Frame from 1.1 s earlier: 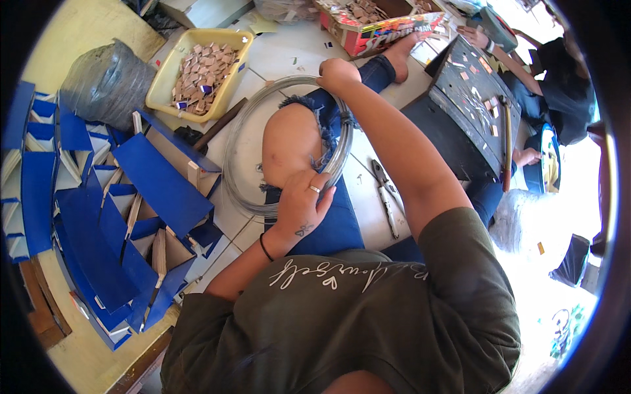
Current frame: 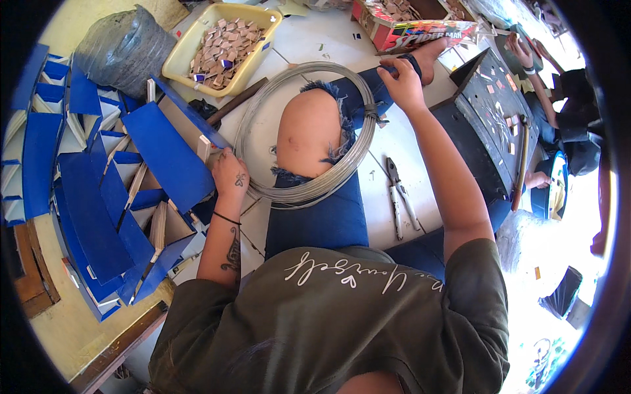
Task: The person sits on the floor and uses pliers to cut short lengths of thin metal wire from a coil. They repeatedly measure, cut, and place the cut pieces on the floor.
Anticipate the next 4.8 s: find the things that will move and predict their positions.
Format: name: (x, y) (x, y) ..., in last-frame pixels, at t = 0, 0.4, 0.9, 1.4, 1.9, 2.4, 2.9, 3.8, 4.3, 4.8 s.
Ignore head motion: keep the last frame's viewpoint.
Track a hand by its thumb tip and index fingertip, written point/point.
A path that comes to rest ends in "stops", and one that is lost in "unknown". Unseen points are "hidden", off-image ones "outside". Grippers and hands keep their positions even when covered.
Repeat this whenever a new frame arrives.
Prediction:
thin wire strand: hidden hidden outside hidden hidden hidden hidden (354, 209) (362, 223) (403, 222)
left hand: (238, 159)/(230, 153) (224, 158)/(221, 153) (172, 63)/(167, 48) (300, 144)/(298, 134) (255, 204)/(257, 194) (278, 201)/(281, 190) (286, 224)/(283, 210) (344, 184)/(345, 180) (381, 201)/(385, 212) (403, 246)/(400, 256)
right hand: (380, 70)/(384, 63) (386, 77)/(390, 70) (361, 74)/(366, 76) (369, 80)/(372, 83) (368, 95)/(372, 95) (364, 72)/(364, 76) (364, 96)/(371, 98) (332, 227)/(325, 242) (409, 184)/(381, 189) (399, 145)/(389, 156)

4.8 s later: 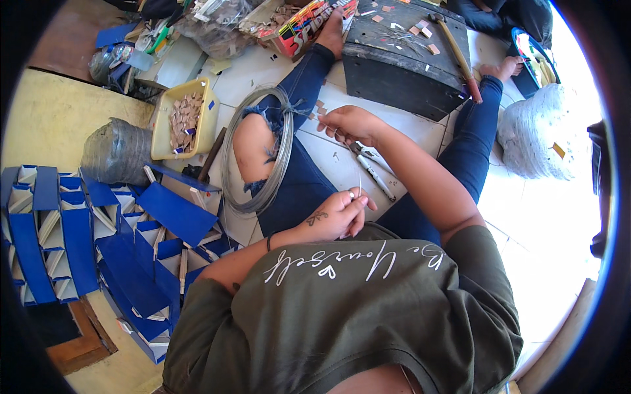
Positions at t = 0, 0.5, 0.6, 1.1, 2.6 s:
thin wire strand: (359, 177) (409, 175) (422, 159) (338, 186) (312, 210)
left hand: (365, 197)/(372, 209) (371, 235)/(376, 239) (369, 238)/(372, 241) (299, 261)/(308, 265) (253, 191)/(252, 172)
right hand: (320, 117)/(322, 131) (405, 127)/(405, 138) (425, 126)/(422, 137) (396, 87)/(382, 94) (315, 182)/(311, 187)

